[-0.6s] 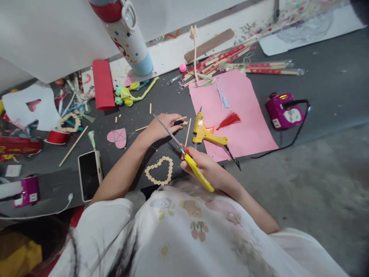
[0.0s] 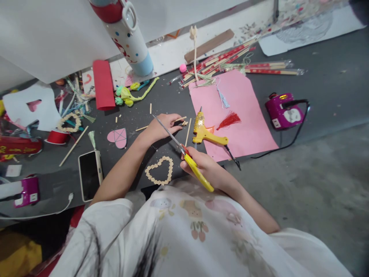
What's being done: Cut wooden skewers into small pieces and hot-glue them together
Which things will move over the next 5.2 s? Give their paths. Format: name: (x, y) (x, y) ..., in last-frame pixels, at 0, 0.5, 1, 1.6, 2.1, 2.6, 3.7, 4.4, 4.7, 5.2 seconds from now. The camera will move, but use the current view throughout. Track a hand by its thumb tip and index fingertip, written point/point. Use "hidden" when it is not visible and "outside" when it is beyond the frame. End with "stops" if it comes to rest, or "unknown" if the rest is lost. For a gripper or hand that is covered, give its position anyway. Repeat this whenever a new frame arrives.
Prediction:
yellow-handled scissors: (185, 153) (185, 154) (185, 153) (185, 153) (185, 153) (184, 154) (173, 157) (171, 155) (175, 153) (193, 150)
wooden skewer: (177, 120) (180, 119) (181, 119) (181, 120) (181, 121) (179, 120) (130, 128) (144, 136) (150, 135) (166, 122)
left hand: (181, 128)/(183, 122) (185, 127)/(187, 121) (185, 127)/(187, 122) (185, 127)/(189, 122) (186, 127)/(189, 123) (184, 125)/(185, 122) (130, 130)/(140, 130) (144, 141)/(150, 143) (150, 138)/(155, 145) (167, 124)/(167, 131)
right hand: (180, 166)/(187, 163) (180, 167)/(188, 163) (180, 167)/(188, 163) (180, 166)/(188, 163) (180, 166)/(187, 163) (179, 166)/(186, 163) (167, 169)/(178, 166) (166, 166)/(176, 163) (169, 164)/(181, 161) (186, 156)/(193, 157)

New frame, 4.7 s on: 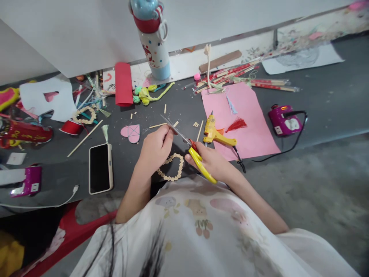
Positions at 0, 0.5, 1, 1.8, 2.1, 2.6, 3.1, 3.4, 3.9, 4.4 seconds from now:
yellow-handled scissors: (191, 147) (206, 147) (205, 150) (206, 151) (207, 150) (206, 148) (199, 148) stops
wooden skewer: (172, 128) (183, 120) (191, 127) (192, 127) (191, 125) (182, 118) (181, 125) stops
left hand: (172, 130)/(173, 138) (184, 121)/(183, 128) (192, 128)/(189, 131) (196, 126)/(190, 132) (194, 124)/(189, 133) (184, 119)/(176, 133) (182, 128)/(175, 139) (181, 129)/(175, 139) (183, 129)/(176, 138) (182, 129)/(178, 137)
right hand: (186, 156)/(195, 156) (200, 151)/(205, 155) (201, 156)/(206, 159) (201, 156)/(208, 159) (203, 154)/(208, 158) (200, 153)/(203, 158) (193, 156)/(199, 155) (193, 155)/(202, 157) (192, 152)/(200, 155) (192, 153)/(199, 155)

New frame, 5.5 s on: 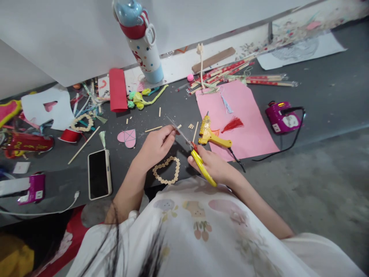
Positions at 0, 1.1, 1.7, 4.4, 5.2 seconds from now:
yellow-handled scissors: (193, 150) (191, 150) (191, 150) (173, 134) (174, 142)
wooden skewer: (174, 130) (172, 131) (172, 130) (149, 113) (152, 125)
left hand: (175, 133)/(176, 138) (172, 134)/(171, 143) (171, 134)/(171, 142) (163, 125)/(165, 123) (149, 133)/(157, 132)
right hand: (187, 159)/(193, 157) (185, 157)/(194, 158) (187, 158)/(193, 157) (167, 138)/(175, 145) (167, 152)/(178, 146)

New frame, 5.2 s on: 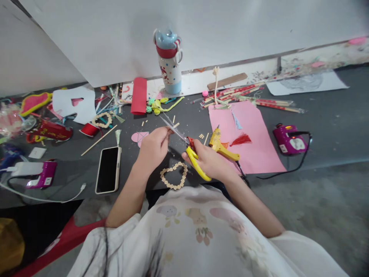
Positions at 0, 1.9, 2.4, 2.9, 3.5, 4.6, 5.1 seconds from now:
wooden skewer: (171, 129) hidden hidden (175, 118) (174, 128) hidden hidden
left hand: (167, 136)/(174, 136) (225, 155)/(218, 160) (217, 149)/(223, 150) (182, 129)/(184, 127) (168, 135)/(174, 136) (211, 142)/(213, 138) (224, 152)/(220, 152)

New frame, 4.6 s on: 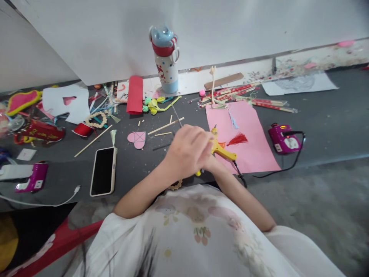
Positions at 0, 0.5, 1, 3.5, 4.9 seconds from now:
yellow-handled scissors: hidden hidden (195, 155) (195, 152) (188, 141)
wooden skewer: hidden hidden (168, 126) (170, 125) (177, 125)
left hand: (209, 143)/(210, 139) (221, 152)/(217, 152) (193, 136)/(198, 133) (193, 135)/(198, 130) (179, 135)/(181, 133)

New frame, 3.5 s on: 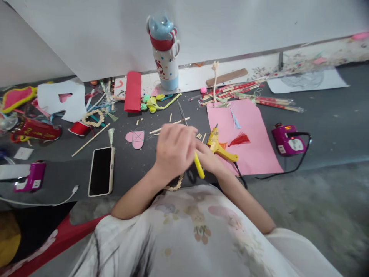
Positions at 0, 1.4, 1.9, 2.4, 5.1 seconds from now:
yellow-handled scissors: (195, 153) (188, 142) (183, 133) hidden hidden
left hand: (193, 138)/(198, 133) (178, 137)/(180, 135) (205, 160)/(210, 158) (192, 149)/(198, 147) (176, 122)/(176, 129)

